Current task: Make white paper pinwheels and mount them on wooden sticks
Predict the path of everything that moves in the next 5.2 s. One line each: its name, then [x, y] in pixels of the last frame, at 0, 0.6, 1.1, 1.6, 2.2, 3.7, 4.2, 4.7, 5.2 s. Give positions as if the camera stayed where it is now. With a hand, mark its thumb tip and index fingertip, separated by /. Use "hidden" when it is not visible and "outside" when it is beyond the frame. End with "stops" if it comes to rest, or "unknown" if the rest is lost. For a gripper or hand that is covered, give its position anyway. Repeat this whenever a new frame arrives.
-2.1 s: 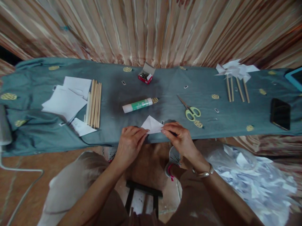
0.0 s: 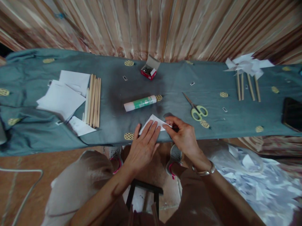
white square paper sheet: [154, 123] [154, 123] [151, 127] [151, 127] [160, 122] [164, 120] [158, 104] [145, 92] [151, 96]
green-handled scissors: [195, 107] [195, 107] [195, 107] [195, 107] [195, 107] [195, 107] [193, 106] [179, 125] [170, 132]
left hand: [157, 142]/[161, 128] [156, 143]/[159, 129] [137, 148]/[141, 133] [137, 148]/[141, 133] [131, 128]/[136, 120] [164, 119]/[162, 120] [154, 105]/[155, 104] [142, 96]/[146, 95] [147, 99]/[153, 98]
right hand: [165, 125]/[164, 120] [163, 128]/[164, 118] [177, 127]/[172, 119] [163, 128]/[164, 130] [179, 128]/[179, 128] [199, 110]/[189, 110] [194, 112]/[194, 106] [186, 130]/[169, 123] [173, 144]/[160, 134]

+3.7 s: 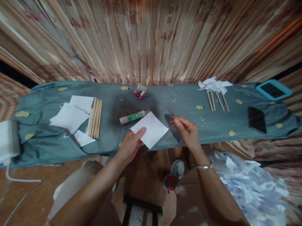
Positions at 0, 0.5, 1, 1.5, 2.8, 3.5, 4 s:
white square paper sheet: [150, 129] [146, 118] [135, 109] [141, 112] [143, 114] [145, 115] [146, 116]
green-handled scissors: [173, 116] [175, 118] [160, 131] [154, 138] stops
left hand: [148, 128]/[149, 129] [143, 118]/[144, 118] [133, 112]/[136, 111] [137, 114]/[142, 113] [138, 116]/[143, 114] [141, 117]/[146, 117] [143, 118]/[147, 119]
right hand: [175, 120]/[170, 121] [177, 122]/[177, 118] [162, 135]/[154, 131] [155, 146]/[148, 141] stops

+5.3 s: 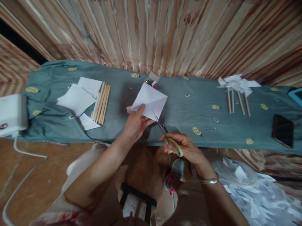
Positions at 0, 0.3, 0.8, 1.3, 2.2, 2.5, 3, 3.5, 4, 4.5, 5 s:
white square paper sheet: [150, 103] [154, 108] [169, 130] [169, 118] [153, 105] [157, 108] [158, 108] [157, 108] [157, 107] [159, 109] [159, 110]
green-handled scissors: [166, 135] [188, 127] [190, 120] [189, 118] [165, 136] [166, 136] stops
left hand: [147, 104]/[147, 104] [151, 109]/[151, 109] [168, 127]/[164, 132] [174, 128]/[169, 125] [159, 112]/[154, 110] [161, 115]/[156, 113] [162, 116]/[157, 113] [161, 116]/[157, 114] [161, 116]/[156, 112] [162, 118]/[158, 116] [162, 119]/[158, 118]
right hand: [166, 147]/[160, 141] [186, 134]/[179, 127] [178, 131]/[182, 123] [178, 121]/[182, 117] [164, 149]/[159, 142] [164, 144]/[160, 140] stops

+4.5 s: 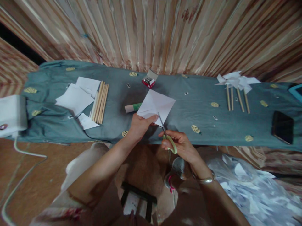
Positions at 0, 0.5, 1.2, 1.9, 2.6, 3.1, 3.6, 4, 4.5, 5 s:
white square paper sheet: [157, 107] [157, 108] [157, 109] [157, 108] [154, 108] [165, 123] [173, 123] [181, 117] [169, 114] [152, 102]
green-handled scissors: [165, 133] [165, 132] [165, 132] [165, 131] [163, 133] [194, 117] [196, 112] [205, 111] [194, 111] [169, 130]
left hand: [160, 116]/[156, 114] [160, 117]/[156, 116] [161, 117]/[156, 117] [161, 116]/[156, 115] [157, 111]/[153, 109] [166, 127]/[162, 123] [168, 129]/[164, 130] [165, 125]/[162, 127] [168, 114]/[167, 114] [149, 102]/[151, 102]
right hand: [160, 143]/[160, 138] [161, 142]/[160, 138] [161, 141]/[160, 138] [160, 142]/[160, 137] [156, 148]/[158, 139] [185, 121]/[184, 116] [183, 116]/[188, 112] [193, 113]/[197, 110] [182, 110]/[184, 110] [168, 142]/[161, 137]

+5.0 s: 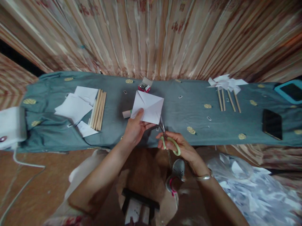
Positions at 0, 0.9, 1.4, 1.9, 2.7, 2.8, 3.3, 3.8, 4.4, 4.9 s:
white square paper sheet: [148, 107] [150, 110] [150, 110] [149, 110] [151, 112] [152, 113] [152, 112] [152, 112] [150, 111] [158, 120]
green-handled scissors: [165, 134] [163, 135] [162, 135] [163, 136] [163, 135] [162, 135] [162, 135] [162, 135] [162, 135] [188, 125]
left hand: [145, 108]/[147, 108] [147, 111]/[149, 111] [146, 111]/[149, 111] [146, 111]/[148, 111] [148, 112]/[150, 112] [149, 113]/[151, 113] [149, 113]/[151, 113] [149, 113]/[152, 114] [149, 111]/[149, 112] [155, 118]/[155, 119]
right hand: [164, 144]/[158, 140] [160, 146]/[157, 142] [160, 146]/[158, 142] [159, 146]/[158, 141] [158, 145]/[158, 142] [158, 145]/[158, 142] [158, 145]/[158, 141] [157, 144]/[158, 141] [157, 147]/[158, 143] [182, 129]/[178, 126]

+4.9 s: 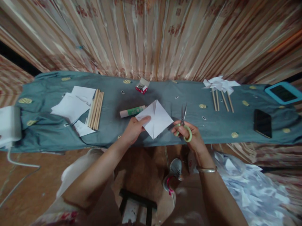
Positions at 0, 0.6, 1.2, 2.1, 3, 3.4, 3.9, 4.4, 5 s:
white square paper sheet: [155, 119] [164, 118] [162, 115] [153, 107] [153, 107] [153, 107] [152, 106] [151, 107] [154, 108]
green-handled scissors: [183, 124] [183, 118] [179, 119] [161, 133] stops
left hand: [152, 117]/[152, 118] [162, 121]/[165, 122] [165, 121]/[161, 119] [156, 114]/[153, 113] [156, 114]/[153, 113] [156, 114]/[153, 113] [155, 114]/[152, 113] [155, 114]/[152, 113] [156, 117]/[153, 117]
right hand: [177, 127]/[174, 125] [172, 120]/[176, 118] [169, 122]/[171, 120] [157, 138]/[155, 142] [156, 138]/[156, 141] [156, 138]/[156, 141] [154, 140]/[155, 140] stops

